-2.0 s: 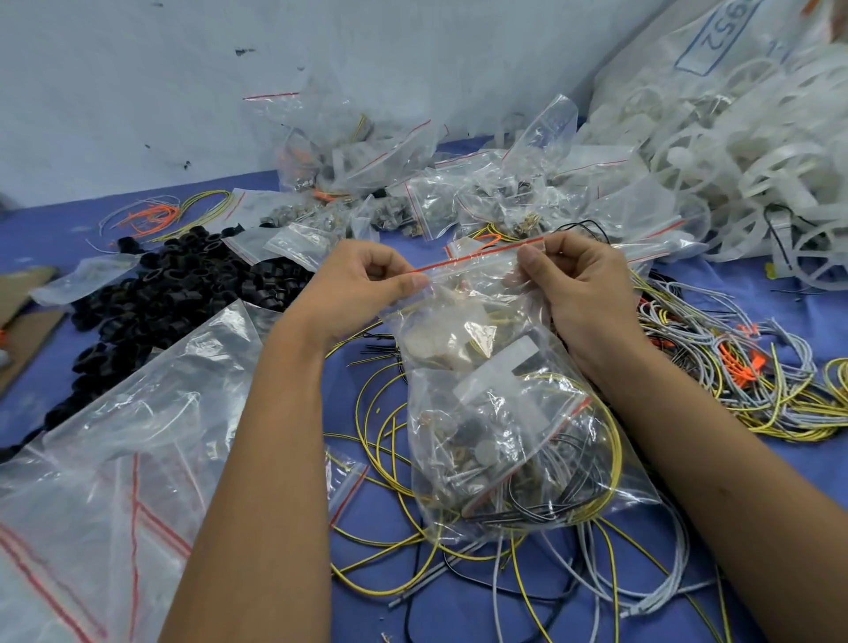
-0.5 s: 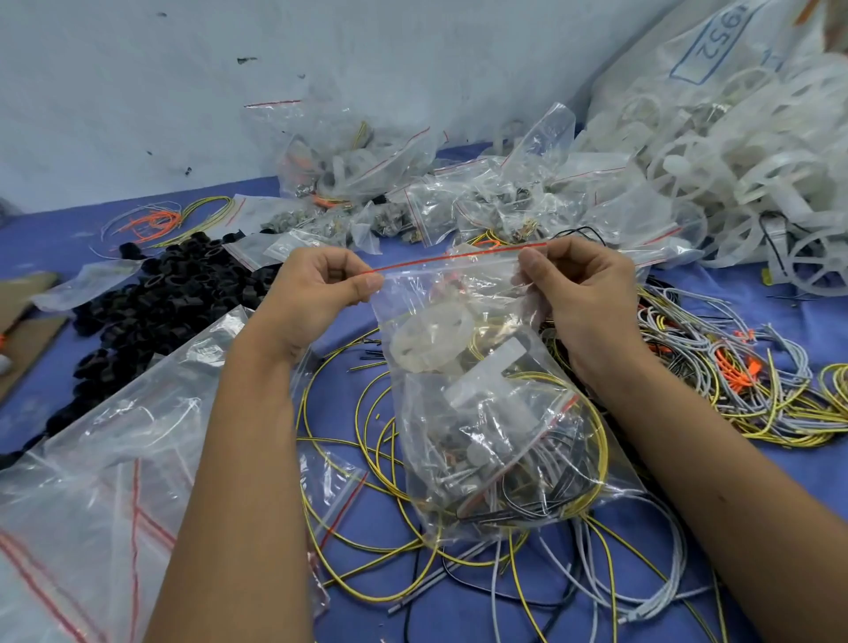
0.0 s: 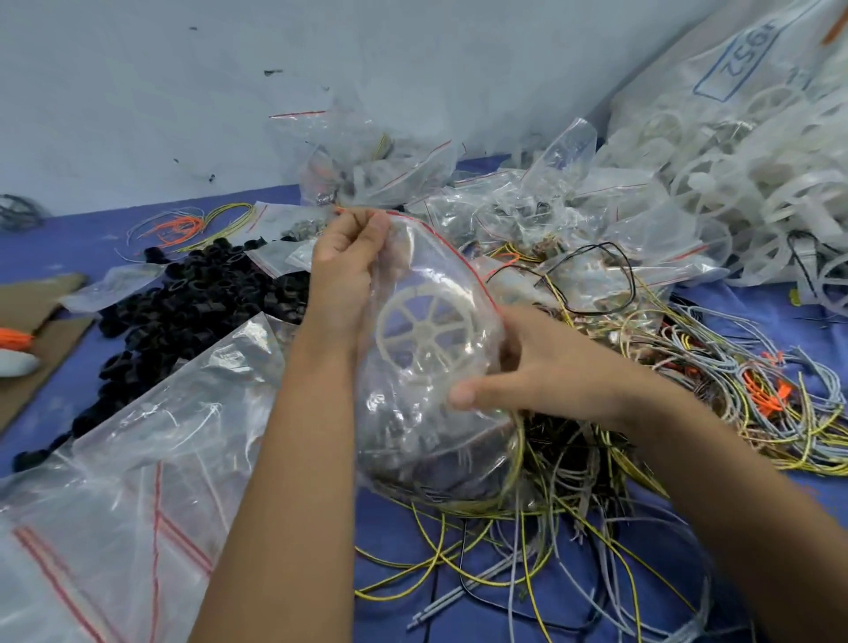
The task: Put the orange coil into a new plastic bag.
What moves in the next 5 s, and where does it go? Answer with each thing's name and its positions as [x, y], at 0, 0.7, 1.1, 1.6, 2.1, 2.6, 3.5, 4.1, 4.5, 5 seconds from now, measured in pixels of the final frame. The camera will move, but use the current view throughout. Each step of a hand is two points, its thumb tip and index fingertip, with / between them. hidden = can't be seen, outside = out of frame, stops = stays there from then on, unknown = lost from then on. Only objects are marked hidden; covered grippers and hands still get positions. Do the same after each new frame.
filled zip bag with red seal: [435, 365] [392, 121] [393, 164] stops
clear zip bag: hidden [331, 410] [308, 408] [416, 342] [456, 354] [395, 353] [369, 365] [373, 355] [367, 371] [309, 373]
left hand: [386, 225]/[389, 232] [313, 262]/[318, 271] [280, 259]/[283, 271] [353, 323]/[363, 300] [342, 237]/[357, 302] [310, 344]/[272, 331] [375, 326]/[364, 327] [379, 319]/[362, 325] [427, 326]/[429, 322] [480, 338]/[501, 258]
right hand: [446, 394]/[433, 349] [400, 141]/[403, 145] [322, 354]/[355, 358] [465, 243]/[467, 251] [508, 257]/[511, 271] [485, 257]/[506, 237] [468, 364]/[500, 376] [624, 247]/[628, 265] [503, 272]/[559, 330] [484, 323]/[534, 348]

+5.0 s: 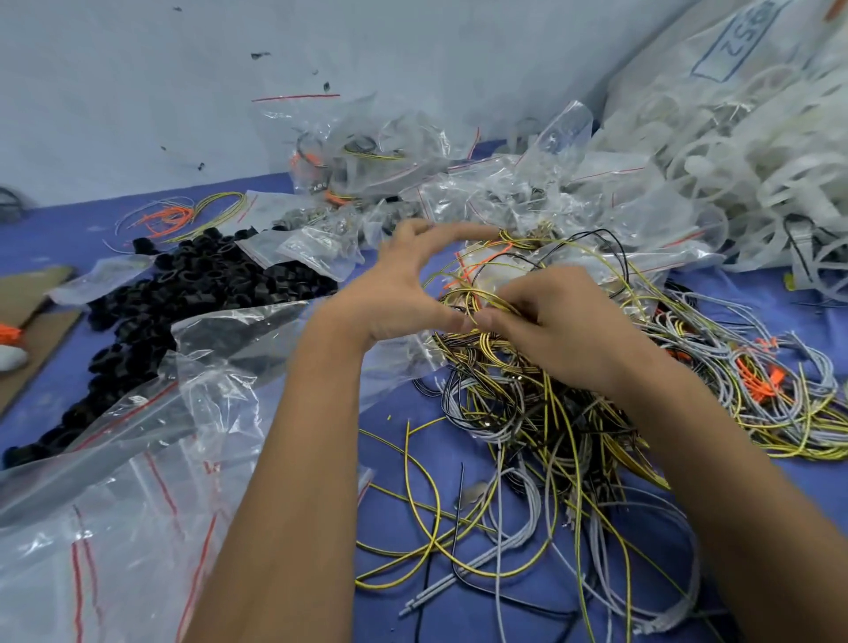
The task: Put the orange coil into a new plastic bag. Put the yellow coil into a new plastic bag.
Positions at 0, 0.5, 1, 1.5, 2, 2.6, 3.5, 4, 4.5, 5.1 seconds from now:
clear zip bag: [298, 365] [298, 365] [298, 365] [298, 365] [298, 365] [298, 365] [298, 365] [298, 365] [282, 362] [377, 352]
yellow wire coil: [484, 325] [494, 220] [483, 229] [497, 229] [474, 227] [454, 217] [475, 283] [490, 278] [474, 295] [441, 306]
left hand: [473, 326]/[494, 245] [444, 187]/[449, 231] [437, 183]/[447, 215] [455, 183]/[466, 221] [424, 219]/[415, 220] [399, 209]/[402, 228] [493, 308]/[475, 309] [446, 256]/[426, 276] [381, 317]/[368, 317] [466, 342]/[456, 320]
right hand: [477, 311]/[527, 336] [539, 231]/[528, 250] [492, 274]/[505, 272] [498, 279]/[500, 285] [511, 257]/[524, 264] [504, 261]/[519, 257] [497, 268]/[497, 265] [515, 272]/[517, 264] [513, 289]/[503, 282] [466, 301]/[467, 295]

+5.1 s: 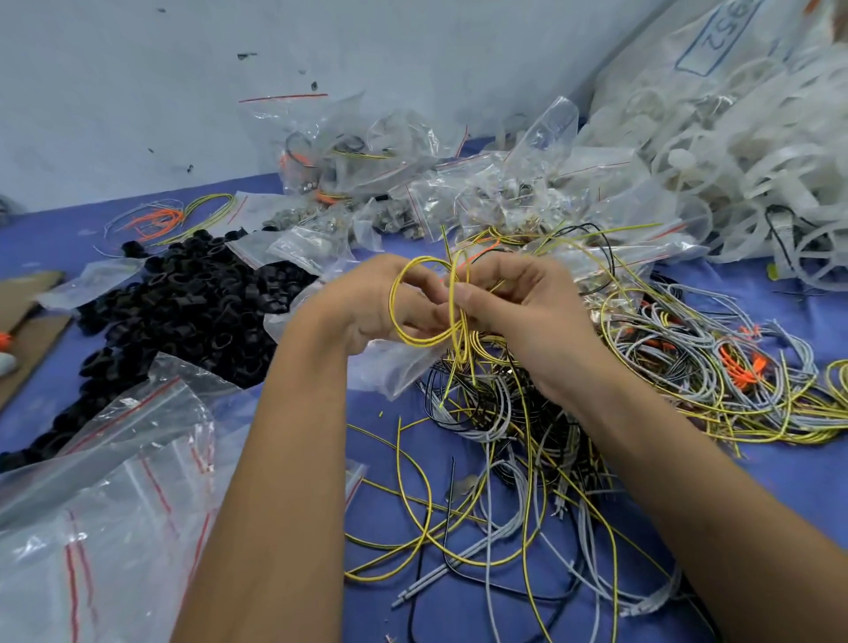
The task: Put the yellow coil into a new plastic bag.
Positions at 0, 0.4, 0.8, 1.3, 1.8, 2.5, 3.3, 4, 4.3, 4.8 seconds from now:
clear zip bag: [364, 347] [366, 326] [370, 334] [397, 335] [408, 338] [401, 331] [358, 279] [431, 325] [428, 316] [411, 314]
yellow wire coil: [427, 301] [439, 341] [447, 335] [463, 327] [473, 329] [469, 304] [470, 343] [435, 335] [433, 323] [419, 322]
left hand: [455, 337]/[445, 315] [412, 291]/[404, 281] [438, 313]/[435, 301] [449, 292]/[459, 283] [479, 305]/[481, 295] [458, 294]/[459, 285] [501, 294]/[507, 283] [493, 271]/[486, 258] [419, 277]/[414, 263] [413, 262]/[408, 247]
right hand: [454, 296]/[454, 291] [468, 315]/[461, 318] [488, 309]/[472, 324] [471, 280]/[478, 292] [486, 288]/[498, 289] [495, 284]/[478, 282] [473, 291]/[469, 283] [505, 230]/[426, 268] [482, 246]/[499, 279] [466, 307]/[501, 303]

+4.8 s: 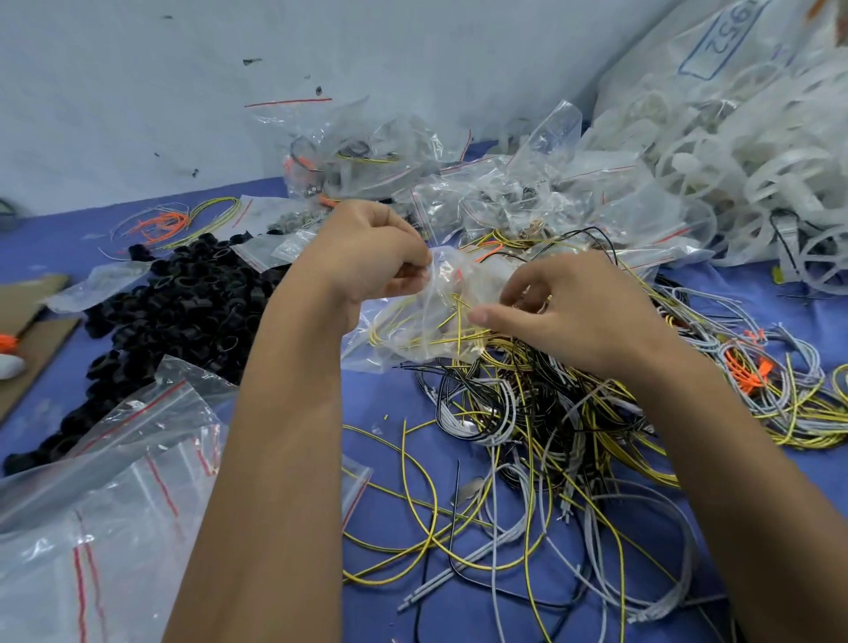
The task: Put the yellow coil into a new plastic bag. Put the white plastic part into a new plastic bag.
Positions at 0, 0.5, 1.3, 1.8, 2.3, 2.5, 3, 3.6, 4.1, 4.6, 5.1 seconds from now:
clear zip bag: [417, 318] [418, 333] [416, 334] [361, 271] [384, 304] [416, 340] [420, 339] [440, 362] [443, 369] [434, 357] [399, 342]
yellow wire coil: [424, 325] [422, 330] [410, 334] [369, 297] [361, 338] [407, 354] [411, 352] [422, 371] [423, 389] [412, 386] [380, 366]
black wire coil: hidden hidden hidden [465, 352] [489, 329] [509, 288] [490, 295] [502, 327] [468, 359] [461, 351] [428, 329]
left hand: [417, 265]/[413, 251] [448, 286]/[451, 274] [451, 273]/[448, 263] [322, 208]/[303, 208] [392, 217]/[389, 216] [438, 280]/[439, 276] [443, 267]/[446, 261] [487, 304]/[498, 293] [503, 294]/[514, 279] [460, 277]/[469, 270] [387, 255]/[386, 252]
right hand: [470, 310]/[505, 306] [461, 331]/[464, 332] [463, 310]/[446, 313] [430, 378]/[451, 355] [468, 305]/[477, 308] [531, 252]/[534, 263] [487, 292]/[487, 303] [489, 293]/[488, 302] [484, 326]/[492, 345] [480, 287]/[484, 298] [459, 455]/[486, 418]

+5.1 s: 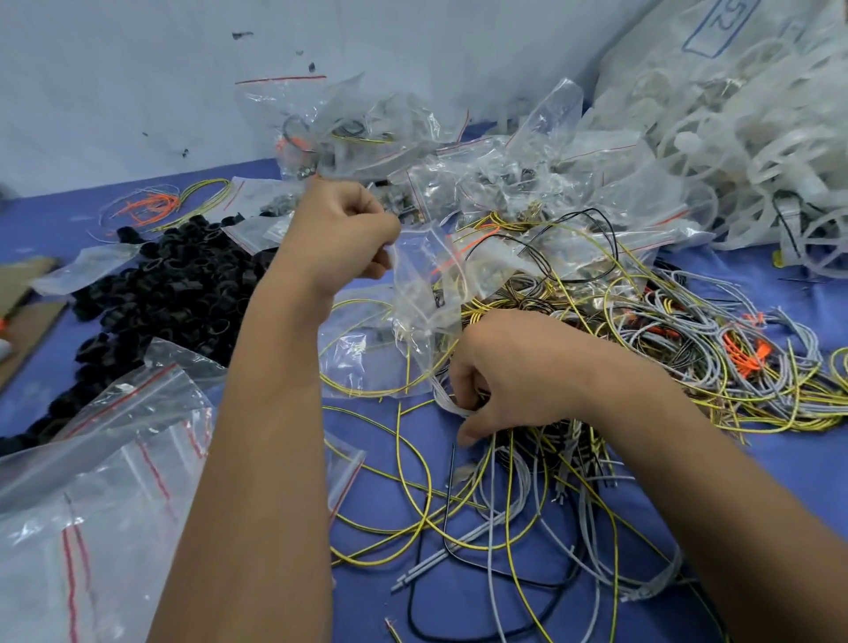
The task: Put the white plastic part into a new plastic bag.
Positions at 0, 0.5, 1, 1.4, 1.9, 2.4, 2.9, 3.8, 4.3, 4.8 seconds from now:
clear zip bag: [394, 325] [390, 335] [418, 339] [452, 359] [478, 299] [457, 318] [421, 328] [421, 328] [454, 338] [474, 329]
yellow wire coil: [375, 349] [377, 352] [397, 363] [434, 376] [460, 326] [424, 348] [408, 349] [407, 349] [438, 358] [440, 355]
black wire coil: [424, 312] [417, 315] [413, 332] [438, 345] [468, 299] [437, 321] [435, 328] [438, 328] hidden hidden
light gray wire coil: [457, 391] [457, 250] [478, 319] [460, 337] [464, 306] [422, 325] [419, 328] [422, 328] [438, 331] hidden
small black plastic cap: hidden hidden hidden hidden hidden hidden hidden hidden [492, 264] [546, 237]
left hand: [381, 236]/[380, 231] [400, 247]/[401, 242] [450, 259]/[462, 248] [518, 267]/[535, 255] [443, 248]/[431, 259] [349, 301]/[357, 307] [315, 308]/[316, 304] [308, 316]/[313, 311] [506, 239]/[479, 247] [532, 240]/[469, 246]
right hand: [454, 438]/[481, 401] [486, 252]/[479, 267] [487, 293]/[490, 302] [490, 306]/[477, 302] [541, 249]/[530, 251] [553, 233]/[534, 234] [506, 251]/[494, 251] [489, 267]/[478, 275] [469, 273]/[476, 228] [554, 224]/[551, 218]

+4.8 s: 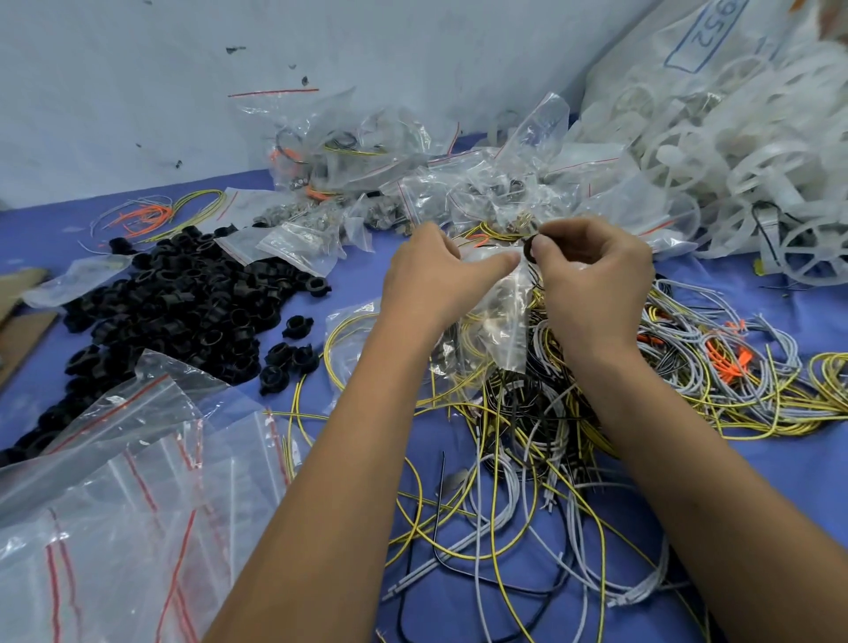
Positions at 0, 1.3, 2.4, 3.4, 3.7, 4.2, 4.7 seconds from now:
clear zip bag: [464, 338] [442, 354] [439, 333] [445, 343] [427, 332] [419, 330] [426, 333]
yellow wire coil: [431, 365] [429, 374] [419, 369] [432, 369] [418, 365] [406, 356] [409, 363]
light gray wire coil: hidden [420, 347] hidden hidden [401, 345] [389, 339] [393, 340]
small clear packet of metal parts: hidden hidden [519, 207] [539, 238] [536, 238] [525, 211] [474, 268]
left hand: [519, 251]/[458, 257] [483, 242]/[484, 248] [378, 303]/[363, 281] [460, 284]/[458, 285] [397, 280]/[408, 279] [411, 235]/[415, 269] [432, 242]/[422, 263]
right hand: [540, 235]/[537, 229] [443, 314]/[432, 315] [502, 244]/[503, 200] [574, 217]/[570, 217] [510, 261]/[539, 218] [537, 217]/[526, 208] [461, 277]/[453, 264]

